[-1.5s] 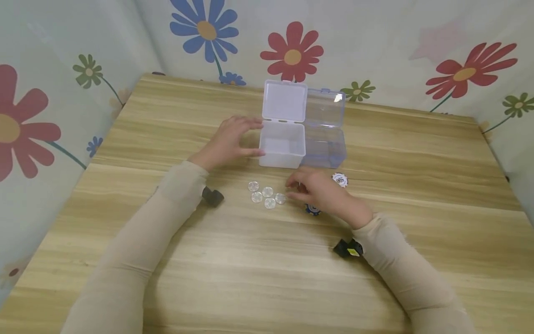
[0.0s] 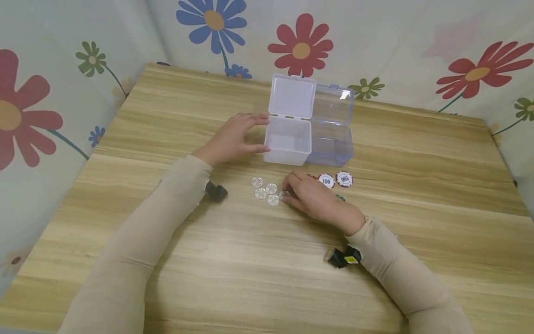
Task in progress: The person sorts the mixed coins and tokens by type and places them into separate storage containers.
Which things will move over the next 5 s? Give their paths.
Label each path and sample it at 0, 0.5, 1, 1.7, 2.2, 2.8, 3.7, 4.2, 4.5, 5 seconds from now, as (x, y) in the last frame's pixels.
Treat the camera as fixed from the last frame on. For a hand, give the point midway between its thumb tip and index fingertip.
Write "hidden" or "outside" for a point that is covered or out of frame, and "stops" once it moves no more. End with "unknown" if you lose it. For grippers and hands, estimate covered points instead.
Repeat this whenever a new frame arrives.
silver coin: (284, 196) (283, 195) (287, 190) (288, 158) (284, 141) (276, 144) hidden hidden hidden hidden
right hand: (278, 193) (278, 193) (282, 187) (286, 157) (281, 140) (271, 143) (268, 147) (269, 140) (271, 137) (275, 152)

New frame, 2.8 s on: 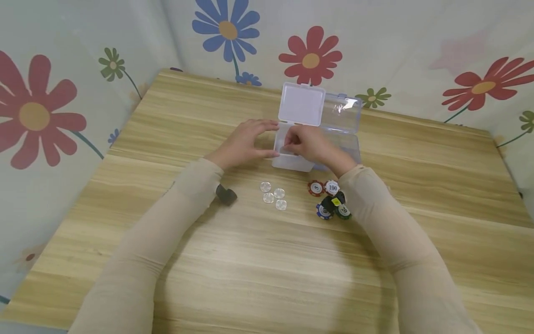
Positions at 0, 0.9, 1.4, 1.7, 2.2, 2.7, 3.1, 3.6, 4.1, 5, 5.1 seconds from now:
right hand: (281, 148) (277, 152) (279, 145) (281, 142) (286, 157) (283, 178) (277, 187) stops

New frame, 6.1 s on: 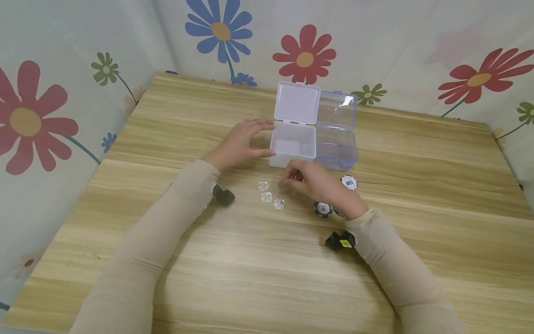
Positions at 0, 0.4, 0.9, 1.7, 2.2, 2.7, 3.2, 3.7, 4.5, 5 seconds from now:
silver coin: (281, 185) (285, 177) (289, 165) (290, 146) (281, 146) (279, 148) hidden hidden hidden hidden
right hand: (279, 182) (283, 174) (287, 163) (287, 144) (278, 144) (276, 146) (276, 149) (278, 149) (277, 145) (280, 141)

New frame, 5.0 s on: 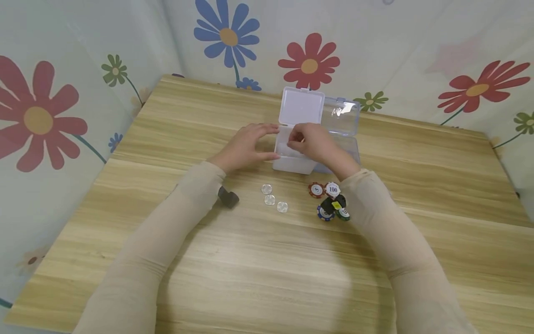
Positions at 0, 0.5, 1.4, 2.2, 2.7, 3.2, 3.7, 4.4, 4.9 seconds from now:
silver coin: (282, 207) (282, 207) (282, 207) (283, 208) (283, 207) (284, 208) (286, 208) (298, 186) (303, 166)
right hand: (285, 145) (286, 151) (284, 186) (277, 206) (277, 206) (278, 207) (280, 204) (294, 183) (301, 163)

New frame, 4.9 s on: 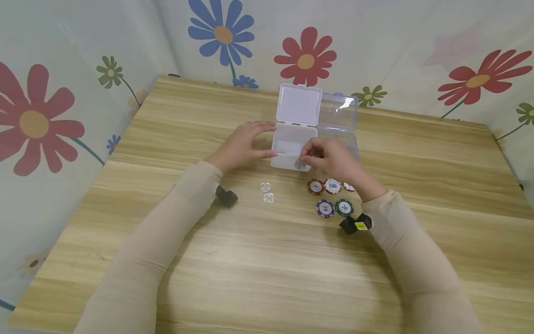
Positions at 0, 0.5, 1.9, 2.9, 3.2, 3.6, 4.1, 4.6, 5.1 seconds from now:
silver coin: (300, 163) (297, 147) hidden hidden hidden hidden hidden hidden hidden
right hand: (297, 160) (294, 143) (282, 147) (281, 146) (283, 142) (284, 139) (284, 141) (279, 159) (270, 180)

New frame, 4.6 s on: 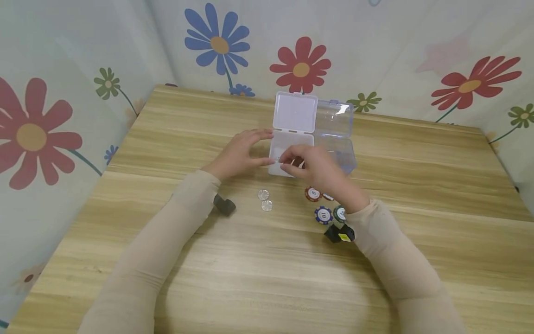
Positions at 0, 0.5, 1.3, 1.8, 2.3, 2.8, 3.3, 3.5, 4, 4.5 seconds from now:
right hand: (276, 166) (267, 187) (260, 201) (260, 204) (262, 204) (263, 202) (263, 201) (264, 202) (263, 204) (263, 206)

